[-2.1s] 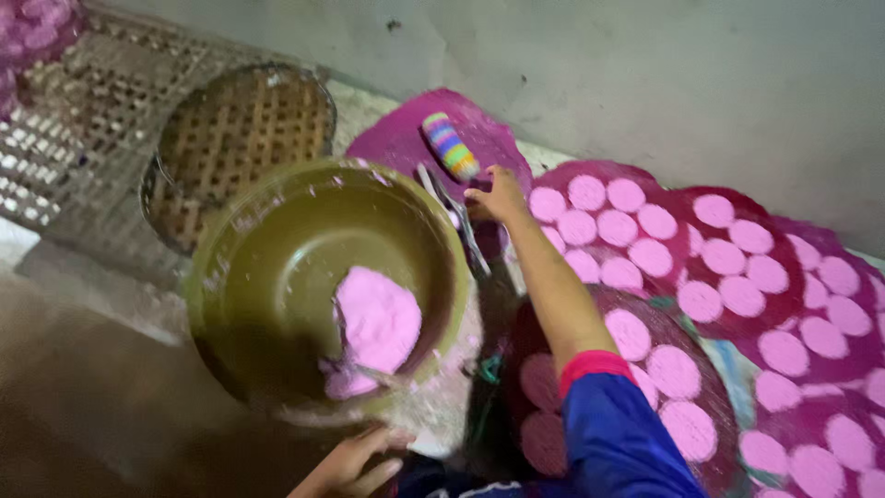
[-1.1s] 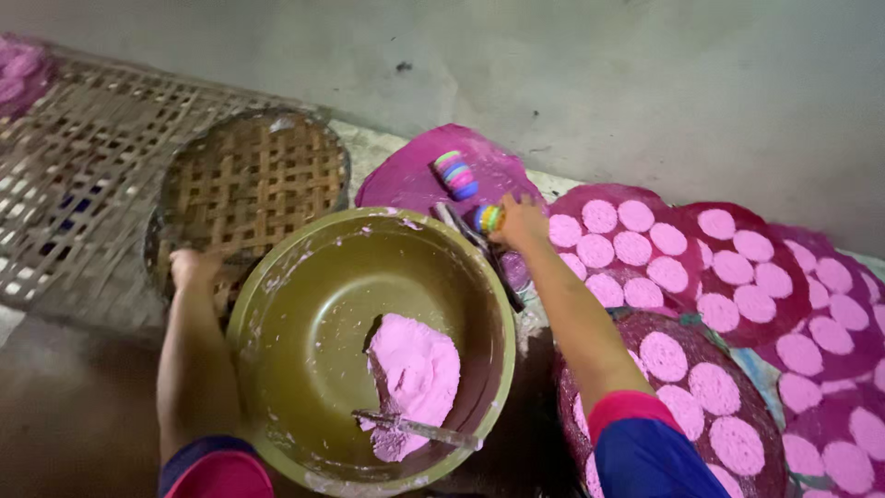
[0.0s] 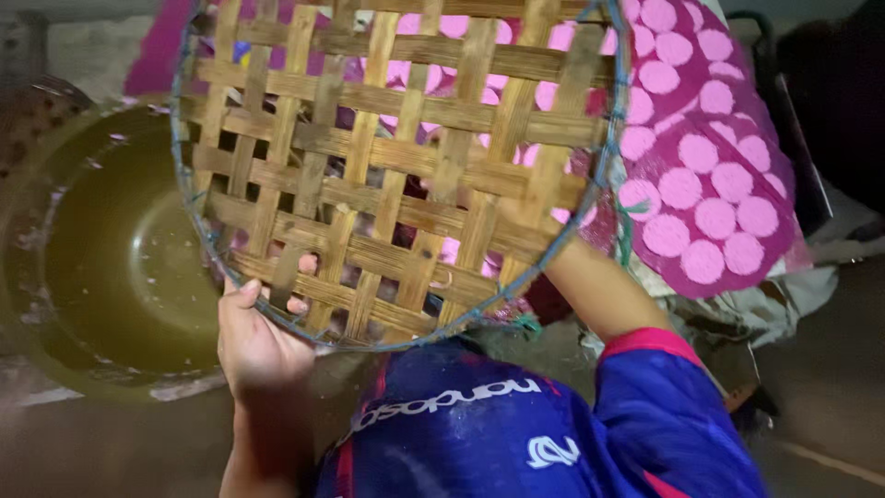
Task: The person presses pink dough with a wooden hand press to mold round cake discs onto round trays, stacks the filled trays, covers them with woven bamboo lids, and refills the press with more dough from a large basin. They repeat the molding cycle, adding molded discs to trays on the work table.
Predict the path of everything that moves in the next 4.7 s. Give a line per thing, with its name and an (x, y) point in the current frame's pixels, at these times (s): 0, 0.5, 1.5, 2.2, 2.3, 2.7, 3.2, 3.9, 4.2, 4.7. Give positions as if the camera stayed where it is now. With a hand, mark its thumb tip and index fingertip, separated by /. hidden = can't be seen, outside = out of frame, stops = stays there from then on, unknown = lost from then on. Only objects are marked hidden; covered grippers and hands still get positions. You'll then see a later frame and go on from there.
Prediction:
round woven bamboo tray: (398, 159) (434, 131) (500, 199) (604, 163) (611, 170) (549, 199) (498, 216) (495, 230) stops
small green cup: (477, 178) (536, 247) hidden hidden hidden hidden hidden hidden hidden hidden
left hand: (251, 283)/(255, 234) (303, 231)/(302, 192) (387, 231)/(378, 221) (421, 191)/(390, 126) (419, 187)/(393, 124) (404, 189)/(377, 138) (374, 214)/(378, 199) (376, 10)/(381, 3) (371, 32)/(364, 31) (362, 48)/(352, 43)
right hand: (439, 200)/(443, 152) (523, 281)/(540, 225) (595, 239)/(602, 212) (692, 255)/(695, 222) (697, 261)/(701, 225) (651, 260)/(653, 234) (598, 243)/(604, 220) (542, 55)/(544, 51) (527, 70)/(526, 70) (535, 72)/(546, 67)

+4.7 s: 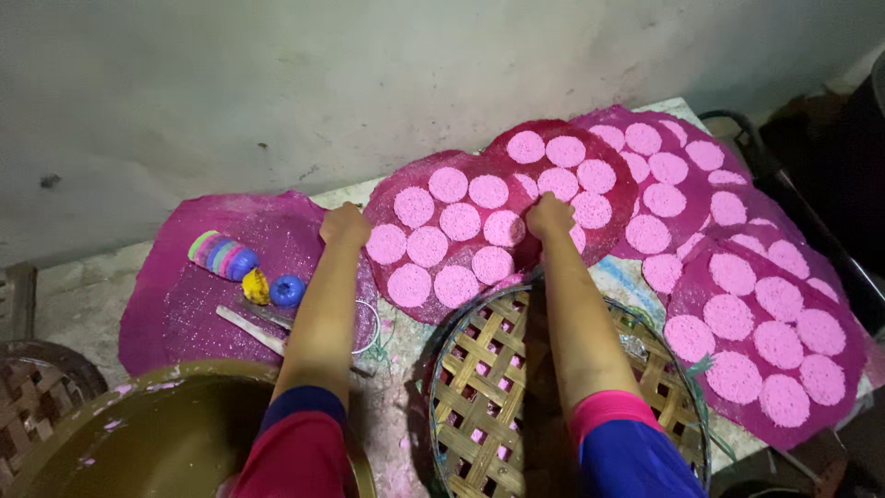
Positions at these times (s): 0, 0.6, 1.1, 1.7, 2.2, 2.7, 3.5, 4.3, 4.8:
maroon mesh sheet with pink discs: (445, 235) (447, 231) (444, 231) (479, 232) (535, 384) (554, 420) stops
small blue cup: (286, 290) (286, 290) (286, 290) (286, 290) (286, 290) (286, 290) hidden (452, 299) (461, 368)
small violet cup: (239, 263) (239, 263) (239, 263) (239, 263) (239, 263) (239, 263) hidden hidden (380, 262)
small yellow cup: (256, 286) (256, 286) (256, 286) (256, 286) (256, 286) (256, 286) (256, 286) (256, 286) (300, 298)
left hand: (362, 217)/(351, 212) (375, 205)/(365, 201) (370, 193)/(384, 178) (289, 163)/(291, 105) (405, 352)/(414, 317) (348, 380)/(344, 342) (278, 266)/(254, 239) (290, 287)/(282, 268) (367, 273)/(368, 255)
right hand: (532, 205)/(541, 196) (523, 202)/(534, 201) (513, 183)/(501, 173) (602, 151)/(591, 115) (627, 297)/(611, 278) (594, 275)/(580, 248) (282, 277)/(263, 249) (455, 277)/(454, 268) (452, 343)/(465, 312)

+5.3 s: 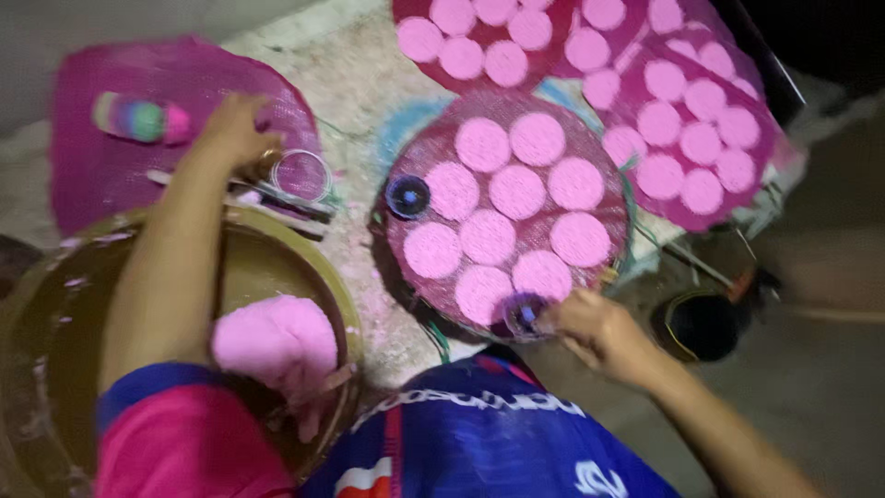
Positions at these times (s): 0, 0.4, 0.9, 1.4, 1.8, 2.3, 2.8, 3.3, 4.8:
round woven bamboo tray: outside outside outside outside outside outside outside (477, 147) (479, 291)
magenta mesh sheet with pink discs: (684, 136) (684, 136) (684, 136) (684, 136) (684, 136) (684, 136) (684, 136) (684, 136) (655, 127)
small yellow cup: (268, 158) (330, 162) (440, 168) (568, 121) (535, 106) (541, 121) (552, 147) hidden hidden
left hand: (291, 133)/(276, 87) (255, 151)/(249, 142) (439, 188)/(438, 150) (436, 219)/(429, 166) outside outside outside (335, 266)/(303, 217) (599, 185)/(570, 169)
right hand: (564, 338)/(544, 322) (563, 332)/(562, 307) (514, 233)/(509, 189) (579, 116)/(574, 110) (539, 94)/(536, 64) (406, 121)/(394, 96) (447, 157)/(426, 133) (660, 112)/(668, 56) (730, 96)/(735, 86)

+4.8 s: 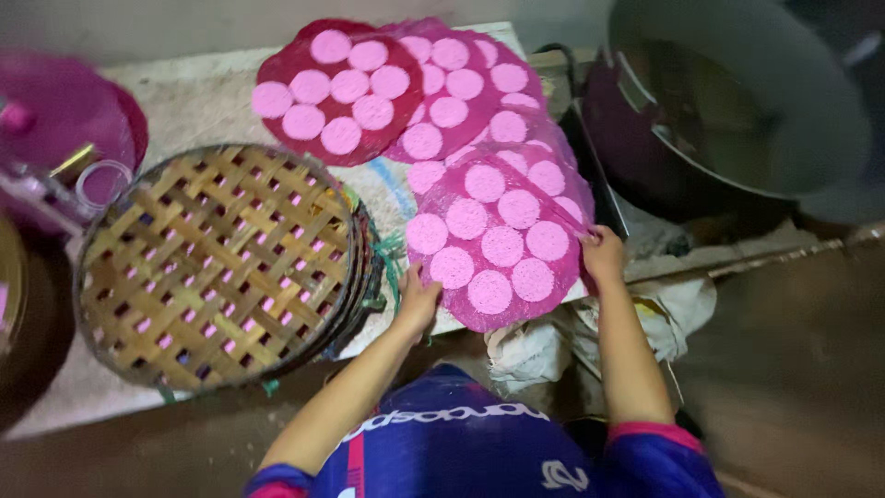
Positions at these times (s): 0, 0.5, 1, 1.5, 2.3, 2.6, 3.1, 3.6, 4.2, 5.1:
magenta mesh sheet with pink discs: (498, 238) (490, 228) (443, 177) (231, 225) (220, 257) stops
small pink cup: (17, 118) (17, 118) (17, 118) (17, 118) (17, 118) (17, 118) (55, 123) (103, 130) (193, 183) (157, 203)
small green cup: outside outside outside outside outside outside hidden hidden (25, 198) (183, 358)
small blue cup: outside outside outside outside outside hidden hidden hidden outside (243, 229)
small dark purple cup: outside outside outside outside outside outside outside (36, 96) outside (262, 219)
left hand: (438, 281)/(419, 258) (419, 243)/(403, 243) (309, 160)/(306, 159) (114, 260)/(109, 259) outside outside (49, 132)/(28, 92) (87, 166)/(65, 112) (13, 215)/(2, 182) (183, 388)/(154, 314)
right hand: (578, 227)/(587, 218) (569, 208)/(574, 207) (529, 67)/(534, 70) (343, 147)/(346, 148) (405, 181)/(411, 166) (448, 254)/(454, 252) (487, 276)/(490, 275) (196, 203)/(207, 174) (186, 164)/(195, 164) (279, 252)/(284, 200)

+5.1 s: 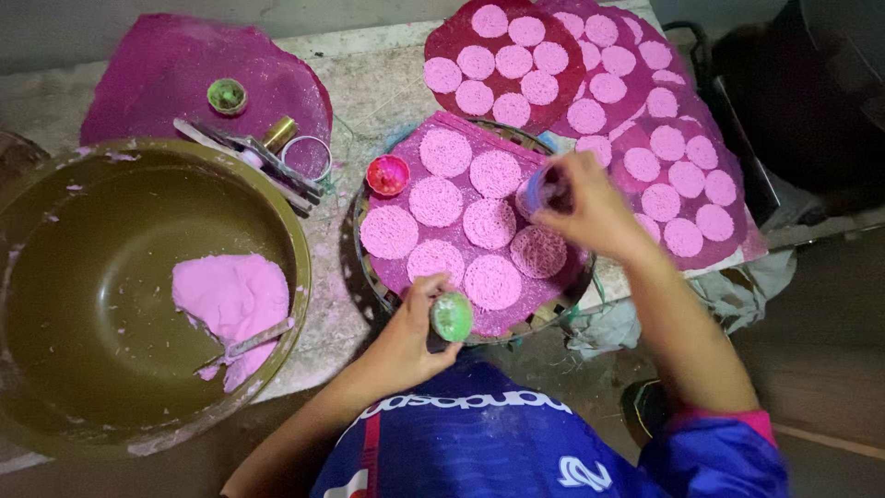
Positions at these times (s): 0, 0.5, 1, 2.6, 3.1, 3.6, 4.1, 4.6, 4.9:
round woven bamboo tray: outside outside outside hidden (492, 217) (465, 228) (452, 213) stops
dark red mesh sheet with pink discs: (503, 65) (503, 65) (503, 65) (503, 65) (503, 65) (503, 65) (503, 65) (491, 61) (474, 71)
small blue cup: (534, 195) (555, 146) (549, 151) (547, 160) hidden hidden hidden hidden hidden
small dark purple cup: (550, 185) (558, 142) (487, 63) (258, 93) stops
left hand: (461, 342)/(446, 275) (441, 344)/(427, 266) (106, 351)/(65, 325) unknown
right hand: (536, 218)/(546, 169) (551, 172)/(562, 119) (482, 92)/(486, 39) (533, 184)/(558, 130) (605, 201)/(586, 186) (555, 215)/(553, 188) (593, 198)/(582, 167) (559, 30)/(557, 26) (534, 13)/(534, 5)

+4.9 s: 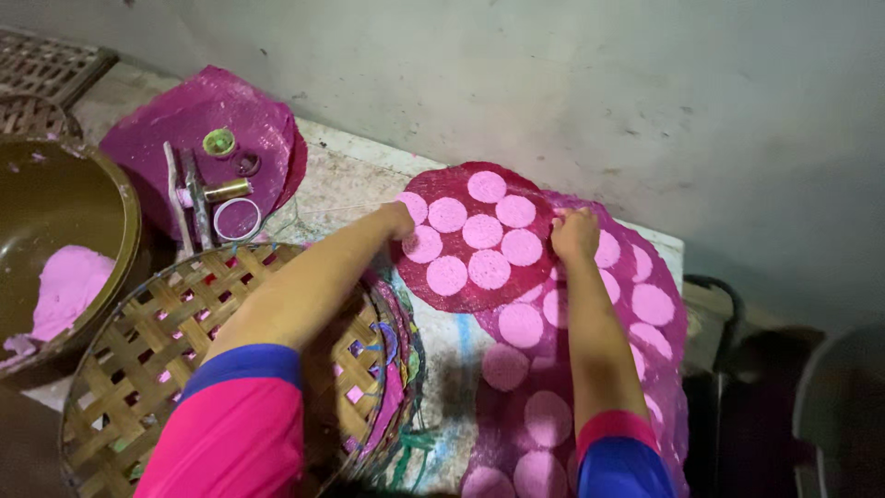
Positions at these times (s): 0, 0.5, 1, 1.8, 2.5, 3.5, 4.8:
dark red mesh sheet with pink discs: (474, 235) (465, 239) (469, 237) (474, 235) (375, 225) (312, 360) (367, 436)
left hand: (415, 231)/(408, 228) (407, 246)/(404, 256) (406, 249)/(400, 251) (402, 239)/(399, 232) (190, 222)/(190, 216) (149, 404)/(164, 393) (261, 176)/(276, 156)
right hand: (552, 215)/(560, 207) (538, 197)/(556, 198) (539, 199)/(554, 192) (531, 184)/(539, 185) (460, 129)/(460, 137) (416, 431)/(426, 439) outside

